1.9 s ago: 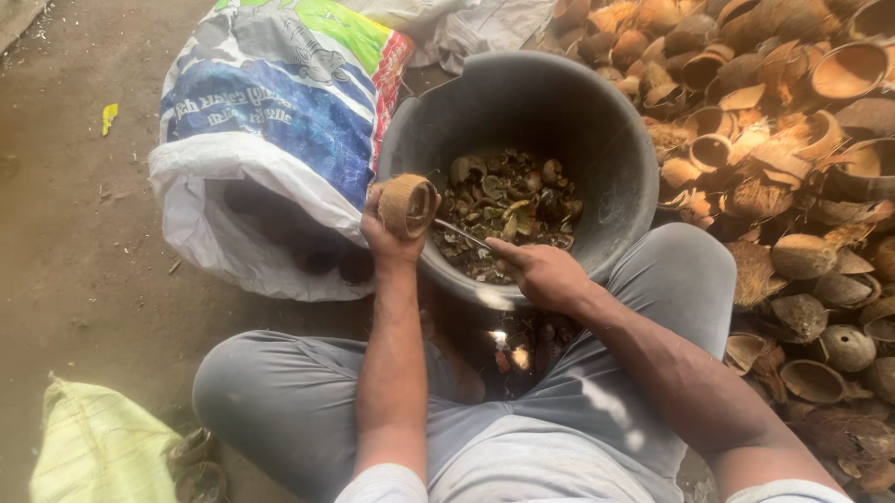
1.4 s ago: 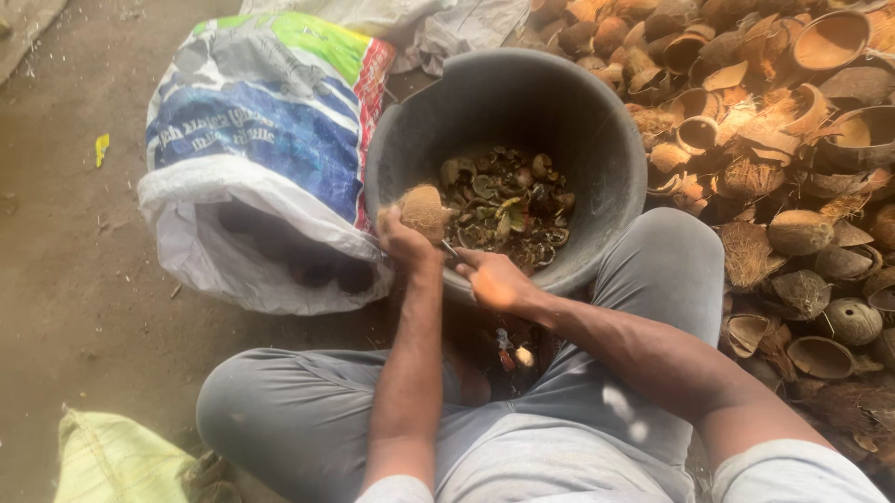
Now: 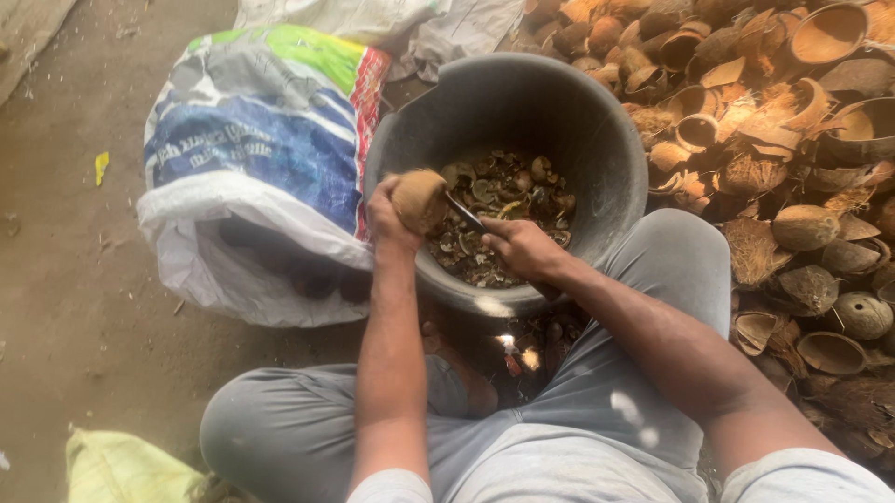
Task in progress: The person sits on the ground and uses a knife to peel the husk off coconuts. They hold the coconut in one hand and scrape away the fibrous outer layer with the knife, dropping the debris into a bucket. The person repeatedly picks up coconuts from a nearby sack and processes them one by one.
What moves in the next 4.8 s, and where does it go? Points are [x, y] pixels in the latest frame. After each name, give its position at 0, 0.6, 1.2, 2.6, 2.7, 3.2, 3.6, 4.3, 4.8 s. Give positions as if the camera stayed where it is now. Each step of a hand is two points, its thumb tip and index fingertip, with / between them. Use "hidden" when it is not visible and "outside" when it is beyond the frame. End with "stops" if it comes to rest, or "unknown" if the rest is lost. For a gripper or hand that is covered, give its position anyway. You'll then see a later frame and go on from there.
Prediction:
knife with dark handle: [474, 222] [469, 208] [477, 217] [481, 237] [480, 233] [478, 234] [464, 249] [469, 240] [467, 228]
tan fibrous coconut shell half: [420, 200] [417, 208] [423, 212] [433, 217] [438, 209] [430, 193] [438, 209] [422, 210] [445, 194]
left hand: [388, 178]/[406, 170] [387, 193]/[409, 178] [399, 191]/[415, 187] [412, 185]/[425, 186] [414, 185]/[427, 184] [400, 180]/[416, 171] [408, 176]/[424, 178] [402, 191]/[407, 192] [418, 168]/[439, 170]
right hand: [489, 238]/[478, 222] [494, 230]/[481, 206] [498, 235]/[487, 221] [493, 246]/[483, 231] [491, 246]/[481, 232] [494, 252]/[486, 238] [483, 271]/[473, 245] [471, 254]/[466, 246] [481, 237]/[472, 228]

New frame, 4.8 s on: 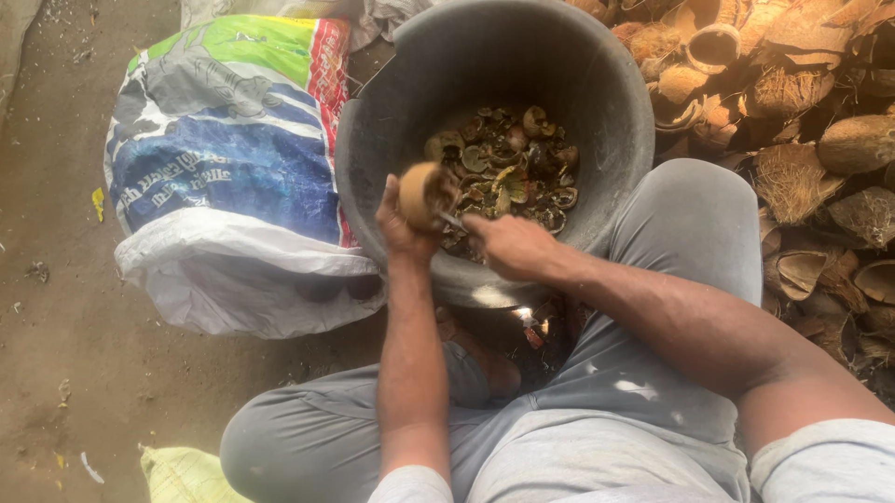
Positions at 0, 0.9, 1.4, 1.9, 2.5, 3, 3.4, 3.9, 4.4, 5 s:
knife with dark handle: [459, 225] [482, 151] [504, 135] [524, 144] outside [550, 222] [490, 268] [479, 303] stops
tan fibrous coconut shell half: [425, 196] [441, 203] [371, 218] [487, 202] hidden hidden hidden hidden hidden hidden
small dark coconut shell half: hidden hidden hidden hidden hidden hidden [308, 301] [419, 269] [442, 261] [429, 254]
left hand: [388, 177]/[415, 168] [414, 188]/[420, 174] [323, 220]/[356, 189] [391, 215]/[422, 225] [293, 302]/[306, 288] [296, 316]/[307, 284] [276, 319]/[280, 278] [396, 260]/[406, 230] [416, 246]/[429, 229] [397, 245]/[418, 227]
right hand: [475, 234]/[466, 221] [467, 193]/[483, 191] [490, 181]/[501, 170] [525, 199]/[527, 184] [818, 157]/[834, 160] [552, 239]/[554, 224] [509, 297]/[498, 272] [509, 324]/[489, 295] [502, 323]/[495, 315] [499, 325]/[487, 310]

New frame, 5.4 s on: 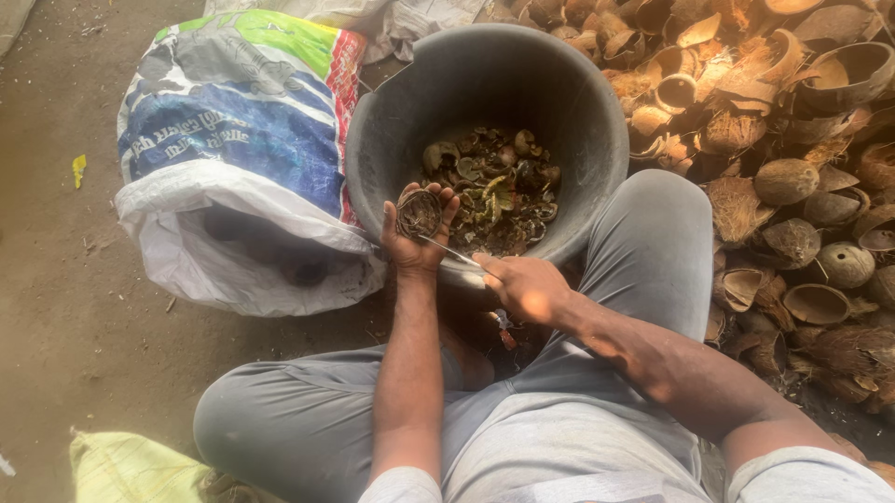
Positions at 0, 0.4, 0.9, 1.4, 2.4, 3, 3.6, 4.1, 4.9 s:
knife with dark handle: [461, 257] [473, 253] [562, 209] [577, 176] [556, 160] [548, 167] [801, 128] [520, 236] [470, 242]
small dark coconut shell half: [420, 212] [439, 209] [539, 149] [533, 190] [490, 197] [403, 197] [439, 196] [445, 199] [437, 204]
left hand: [384, 203]/[414, 186] [414, 197]/[432, 178] [513, 134]/[525, 115] [495, 170]/[530, 154] [455, 181]/[480, 166] [363, 195]/[390, 170] [395, 185]/[433, 167] [411, 182]/[435, 171] [412, 194]/[426, 173]
right hand: [486, 279]/[475, 254] [491, 278]/[478, 257] [572, 243]/[576, 207] [560, 223]/[579, 194] [540, 199]/[537, 192] [545, 207]/[542, 201] [779, 162]/[790, 147] [545, 266]/[533, 239] [492, 271]/[484, 245]

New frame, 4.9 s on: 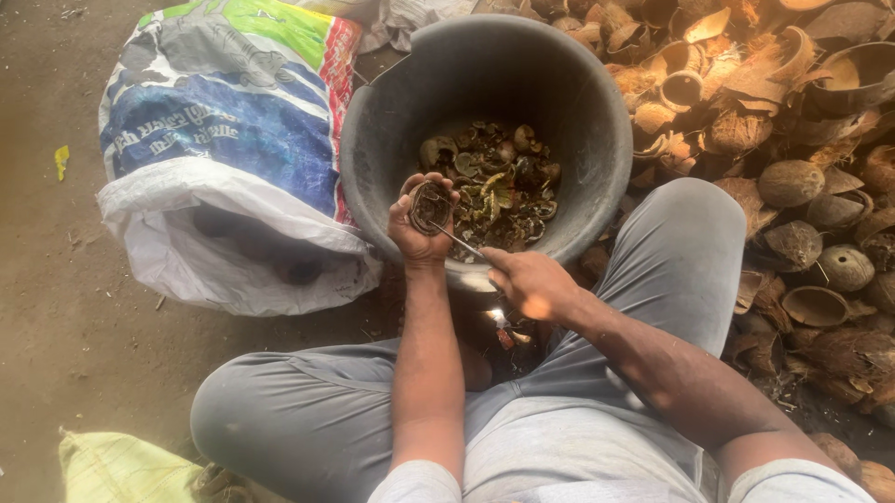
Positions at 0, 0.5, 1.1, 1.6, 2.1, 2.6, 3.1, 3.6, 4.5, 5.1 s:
knife with dark handle: [466, 246] [703, 210] [779, 226] [726, 238] [579, 225] [442, 260] [445, 259] [447, 252] [453, 245] [468, 237]
small dark coconut shell half: [431, 207] [692, 152] [740, 165] [735, 176] [517, 167] [403, 219] [423, 219] [427, 219] [427, 213] [421, 201]
left hand: [405, 197]/[420, 175] [701, 124]/[731, 103] [758, 142]/[784, 125] [744, 155]/[773, 139] [490, 138]/[517, 118] [378, 203]/[397, 188] [404, 203]/[426, 190] [416, 204]/[426, 189] [413, 192]/[420, 186] [395, 181]/[419, 176]
right hand: [489, 275]/[480, 248] [699, 255]/[701, 226] [751, 260]/[749, 243] [726, 272]/[737, 238] [603, 269]/[593, 231] [472, 284]/[455, 263] [474, 284]/[461, 259] [460, 272]/[442, 253] [489, 282]/[470, 238] [494, 257]/[484, 238]

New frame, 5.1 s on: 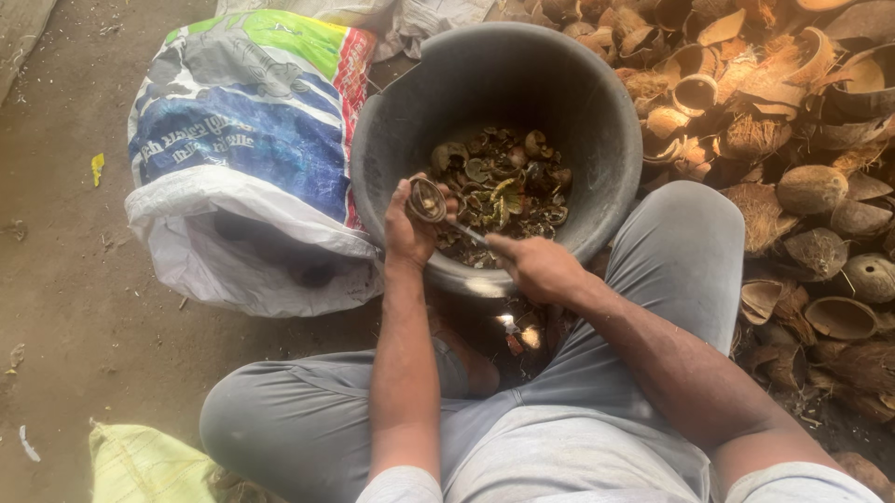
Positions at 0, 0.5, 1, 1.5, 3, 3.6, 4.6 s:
knife with dark handle: [473, 235] [459, 253] [461, 252] [469, 233] [478, 193] [458, 192] [443, 202]
small dark coconut shell half: [427, 200] [434, 218] [441, 213] [423, 208] hidden hidden hidden
small pale coconut piece: hidden hidden hidden hidden hidden [266, 251] [500, 126]
left hand: [401, 181]/[425, 175] [418, 192]/[440, 185] [433, 194]/[444, 187] [406, 183]/[422, 177] [329, 244]/[347, 243] [231, 266]/[247, 246] [257, 281]/[267, 257]
right hand: [499, 255]/[490, 236] [488, 273]/[474, 248] [497, 271]/[480, 246] [494, 256]/[480, 246] [491, 222]/[491, 192] [472, 219]/[468, 190] [458, 229]/[452, 205]

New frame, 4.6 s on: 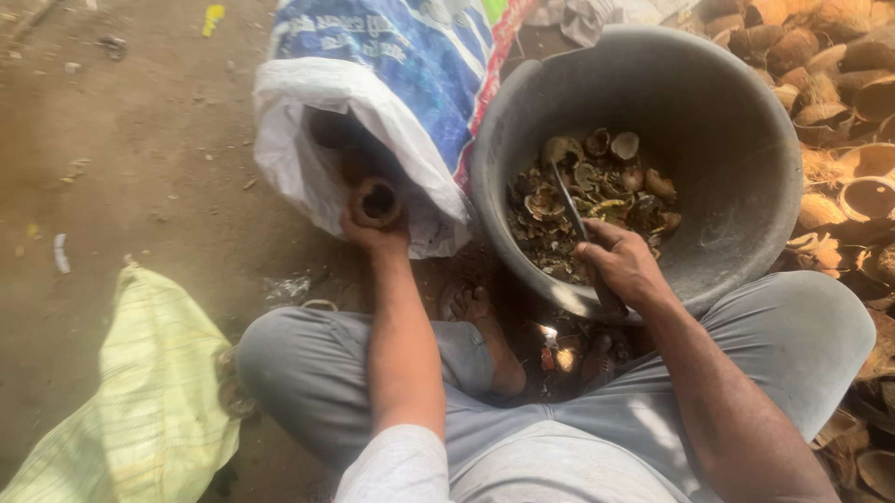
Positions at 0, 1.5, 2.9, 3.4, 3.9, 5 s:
knife with dark handle: [573, 214] [571, 284] [572, 279] [587, 263] [573, 284] [580, 294]
reddish-brown round coconut shell: [375, 203] [553, 217] [564, 212] [562, 211] [578, 227] [572, 224]
left hand: [347, 203]/[364, 185] [560, 204]/[550, 182] [580, 203]/[556, 187] [541, 186]/[549, 181] [570, 203]/[584, 192] [563, 210]/[574, 184]
right hand: [580, 247]/[578, 220] [596, 321]/[584, 296] [590, 320]/[588, 280] [605, 303]/[599, 275] [598, 318]/[583, 291] [596, 327]/[578, 300]

